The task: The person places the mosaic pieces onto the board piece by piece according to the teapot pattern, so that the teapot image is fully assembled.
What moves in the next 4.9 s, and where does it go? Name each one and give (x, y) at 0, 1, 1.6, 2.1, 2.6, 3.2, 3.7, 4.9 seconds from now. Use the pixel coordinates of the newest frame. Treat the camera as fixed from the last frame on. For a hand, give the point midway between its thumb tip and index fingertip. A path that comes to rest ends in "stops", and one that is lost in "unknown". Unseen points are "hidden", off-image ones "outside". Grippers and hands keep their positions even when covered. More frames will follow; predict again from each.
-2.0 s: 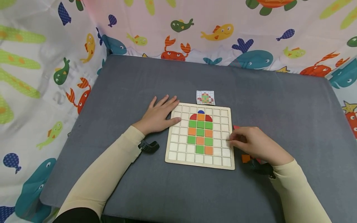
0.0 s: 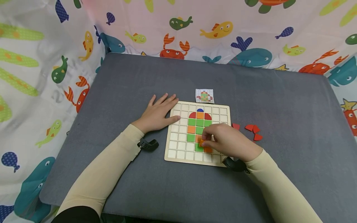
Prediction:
orange square tile: (200, 142) (190, 147) stops
red quarter-circle tile: (236, 126) (236, 126) (235, 125) (235, 124) (232, 119) (218, 122) (216, 123) (215, 125)
right hand: (205, 145) (198, 142) (230, 126) (233, 126) (232, 122) (218, 124) stops

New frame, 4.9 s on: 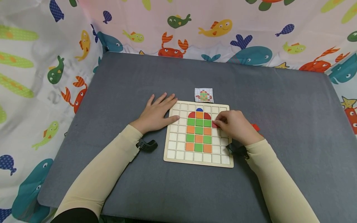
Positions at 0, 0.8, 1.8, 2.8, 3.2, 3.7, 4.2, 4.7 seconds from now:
red quarter-circle tile: (249, 128) (249, 128) (241, 125) (224, 133) stops
red quarter-circle tile: hidden hidden hidden hidden hidden hidden (255, 137) (244, 135)
right hand: (216, 124) (243, 117) (241, 127) (224, 133) (232, 131) (254, 134) (255, 138) (245, 136)

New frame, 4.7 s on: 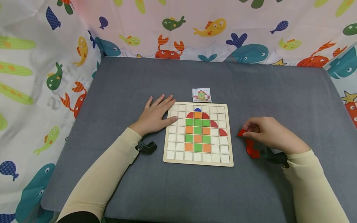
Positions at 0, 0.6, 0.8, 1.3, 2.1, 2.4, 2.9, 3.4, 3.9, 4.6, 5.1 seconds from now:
red quarter-circle tile: (242, 133) (224, 140) stops
red quarter-circle tile: (255, 126) (255, 126) (255, 126) (255, 126) (255, 126) (254, 125) (247, 123) (238, 127) (221, 143) (215, 150) (213, 149)
right hand: (243, 134) (226, 140) (224, 140) (226, 138) (251, 124) (252, 127) (244, 130) (237, 133) (221, 145) (216, 153) (217, 152)

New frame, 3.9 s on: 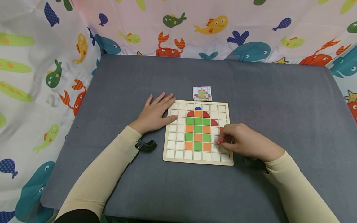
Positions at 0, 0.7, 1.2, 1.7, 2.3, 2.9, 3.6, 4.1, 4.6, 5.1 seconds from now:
red quarter-circle tile: (221, 142) (215, 149) stops
red quarter-circle tile: hidden hidden hidden hidden hidden hidden (249, 140) (238, 134) (226, 128) (204, 118)
right hand: (221, 145) (217, 152) (217, 151) (215, 149) (214, 148) (238, 142) (247, 142) (241, 138) (225, 129) (204, 121)

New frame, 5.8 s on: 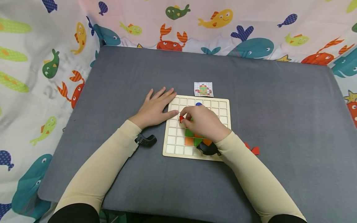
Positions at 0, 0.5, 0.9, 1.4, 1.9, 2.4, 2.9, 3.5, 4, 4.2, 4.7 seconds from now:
red quarter-circle tile: (247, 146) (247, 146) (247, 146) (247, 146) (247, 146) (247, 146) (245, 147) (242, 146) (226, 131) (213, 128) (184, 122)
right hand: (183, 120) (182, 124) (180, 125) (184, 130) (205, 131) (230, 138) (242, 147) (241, 147) (228, 132) (214, 128) (185, 125)

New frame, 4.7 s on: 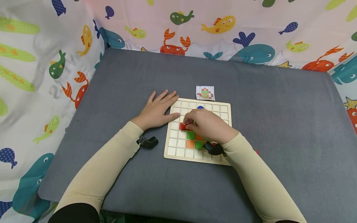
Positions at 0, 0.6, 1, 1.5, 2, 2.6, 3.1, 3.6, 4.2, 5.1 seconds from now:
red quarter-circle tile: (186, 125) (173, 126) stops
red quarter-circle tile: (257, 152) (257, 152) (257, 152) (257, 152) (257, 152) (257, 152) (254, 152) (250, 152) (220, 135) (181, 133)
right hand: (187, 127) (174, 124) (174, 125) (177, 126) (193, 129) (229, 134) (249, 151) (249, 153) (219, 137) (182, 137)

